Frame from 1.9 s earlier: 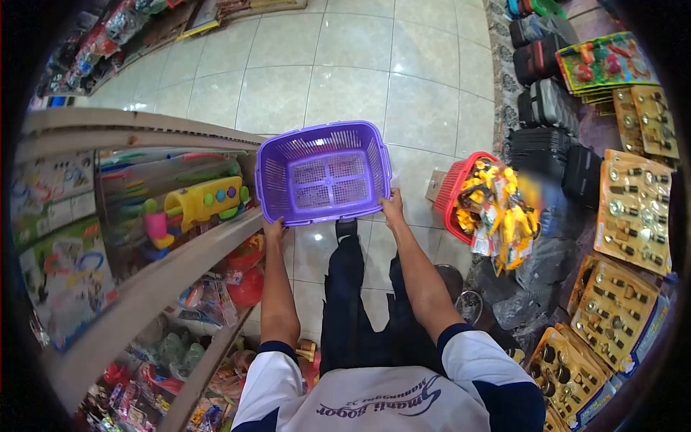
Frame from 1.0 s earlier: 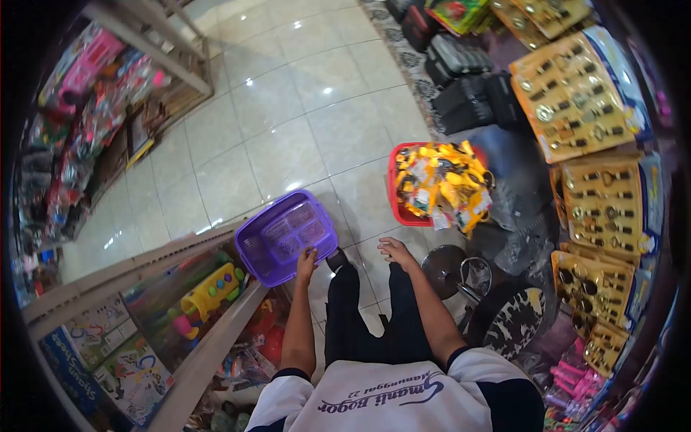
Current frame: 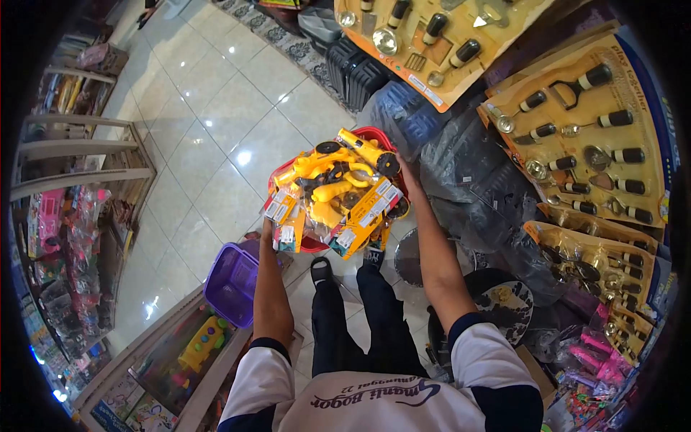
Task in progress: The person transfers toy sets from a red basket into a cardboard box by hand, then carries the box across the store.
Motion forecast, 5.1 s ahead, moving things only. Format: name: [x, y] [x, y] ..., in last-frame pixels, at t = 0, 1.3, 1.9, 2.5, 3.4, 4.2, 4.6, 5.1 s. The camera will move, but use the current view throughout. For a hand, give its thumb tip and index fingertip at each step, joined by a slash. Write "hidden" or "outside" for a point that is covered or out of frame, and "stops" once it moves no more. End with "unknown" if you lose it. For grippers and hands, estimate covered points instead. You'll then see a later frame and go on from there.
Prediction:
red plastic basket: [337, 190] [486, 369] [505, 364] [506, 373] stops
left hand: [269, 205]/[279, 201] [473, 367]/[480, 349] [527, 375]/[529, 366] outside unknown
right hand: [399, 155]/[390, 159] outside/[515, 426] [529, 416]/[527, 405] outside outside outside outside outside

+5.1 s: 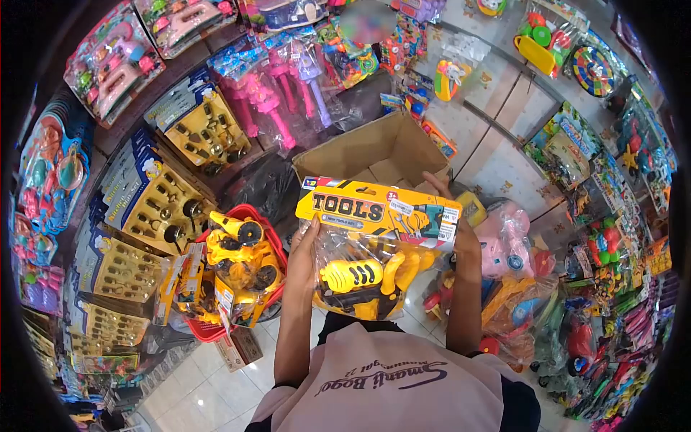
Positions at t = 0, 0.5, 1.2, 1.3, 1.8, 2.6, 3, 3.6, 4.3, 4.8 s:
toy tool pack with yellow drill: [373, 246] [372, 173] [332, 156] [339, 161] [349, 175] [341, 220] [344, 216] [343, 207] stops
toy tool pack with goggles and yellow tool: hidden hidden [406, 134] [410, 133] [398, 149] [381, 198] [379, 198] [381, 191] [376, 192] [376, 192]
left hand: [314, 221]/[323, 212] [314, 148]/[327, 144] [307, 148]/[312, 146] [314, 151]/[319, 151] [331, 166]/[336, 166] [342, 222]/[327, 221] [339, 213]/[327, 216] [353, 200]/[345, 205] [336, 318]/[337, 321] [279, 354]/[283, 351]
right hand: [426, 225]/[424, 182] [412, 139]/[415, 123] [429, 115]/[425, 116] [433, 116]/[429, 116] [417, 123]/[413, 125] [382, 174]/[387, 180] [390, 199]/[387, 181] [381, 176]/[382, 169] [393, 268]/[396, 272] [321, 300]/[327, 303]

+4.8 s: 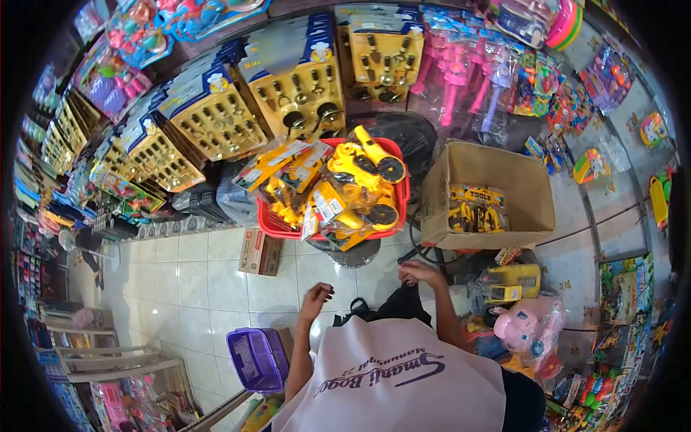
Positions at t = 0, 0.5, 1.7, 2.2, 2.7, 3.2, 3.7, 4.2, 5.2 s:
toy tool pack with yellow tools: hidden [263, 171] [260, 149] [211, 128] [220, 115] [321, 109] [481, 133] [509, 154] [493, 176]
toy tool pack with black wrench: hidden [290, 168] [275, 156] [225, 140] [257, 159] [343, 155] [503, 186] [555, 202] [542, 181]
left hand: [327, 289]/[331, 288] [251, 186]/[233, 171] [256, 166]/[258, 164] [190, 144]/[186, 139] [187, 142]/[203, 131] [270, 121]/[295, 109] [450, 124]/[457, 121] [485, 147]/[489, 144] [475, 175]/[480, 173]
right hand: [400, 267]/[400, 273] [330, 194]/[332, 185] [290, 137]/[298, 116] [293, 140]/[300, 129] [288, 139]/[293, 133] [400, 139]/[399, 136] [556, 183]/[547, 180] [587, 214]/[583, 208] [565, 174]/[561, 173]

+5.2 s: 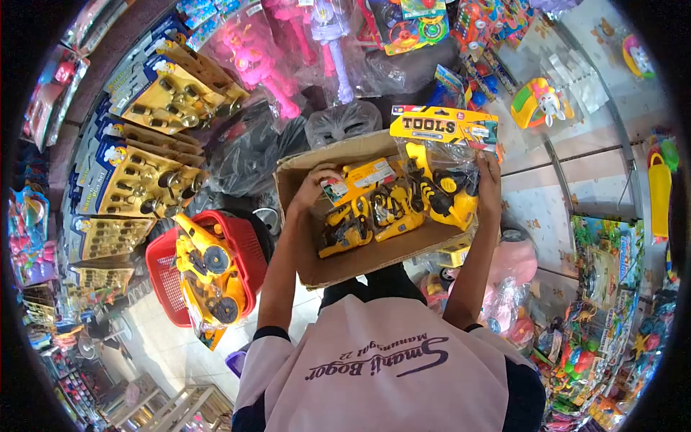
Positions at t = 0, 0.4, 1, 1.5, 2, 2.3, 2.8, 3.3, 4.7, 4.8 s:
toy tool pack with yellow tools: [354, 189] [343, 215] [351, 214] [351, 214] [340, 210] [338, 214] [336, 225] stops
toy tool pack with black wrench: [444, 165] [430, 158] [398, 164] [393, 199] stops
left hand: [335, 188]/[341, 182] [320, 235]/[327, 232] [383, 188]/[382, 179] [365, 214]/[377, 186] [358, 236]/[358, 223] [349, 251]/[354, 240] [354, 261]/[356, 253] [307, 323]/[309, 317] [178, 339]/[168, 320] [166, 325]/[154, 306]
right hand: [481, 155]/[476, 149] [463, 153]/[459, 149] [438, 153]/[433, 146] [441, 204]/[441, 200] [393, 242]/[390, 220] [404, 234]/[400, 203] [386, 216]/[391, 211] [361, 288]/[364, 290] [155, 310]/[156, 299] [141, 307]/[145, 296]

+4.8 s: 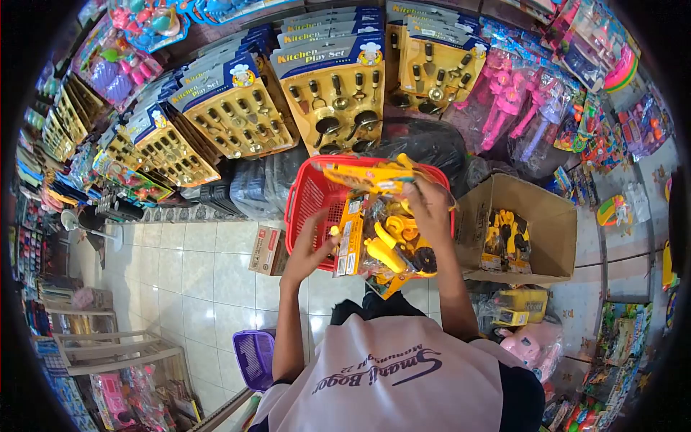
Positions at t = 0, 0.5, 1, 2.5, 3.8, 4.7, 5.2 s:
toy tool pack with black-tipped drill: [369, 187] [321, 192] [283, 225] [325, 239] [576, 241] [518, 230] [502, 234]
toy tool pack with goggles and striped drill: hidden hidden hidden [460, 277] [588, 288] [579, 238] [567, 226]
left hand: [339, 241]/[328, 211] [274, 191]/[266, 165] [240, 222]/[247, 201] [255, 201]/[290, 179] [576, 201]/[581, 203] [516, 197]/[520, 206] [508, 201]/[489, 188]
right hand: [406, 186]/[405, 181] [404, 161]/[392, 147] [341, 207]/[345, 203] [519, 360]/[512, 341] [604, 296]/[601, 293] [601, 244]/[598, 241] [588, 226]/[585, 225]

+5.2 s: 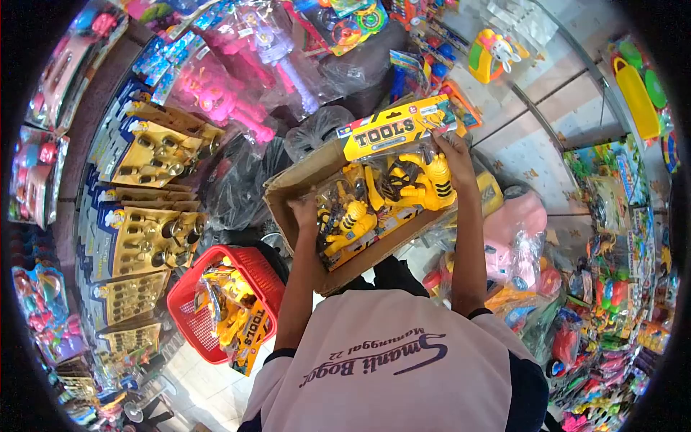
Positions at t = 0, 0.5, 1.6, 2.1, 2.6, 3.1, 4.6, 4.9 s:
toy tool pack with goggles and striped drill: [405, 154] [390, 184] stops
toy tool pack with dark goggles: hidden hidden hidden hidden hidden [240, 308] [198, 317] [189, 325]
right hand: [436, 133]/[431, 134] [396, 148]/[395, 153] [384, 212]/[375, 185] [415, 253]/[404, 258] [404, 284]/[408, 285] [332, 333]/[334, 327] [179, 331]/[185, 328] [162, 341]/[170, 338]

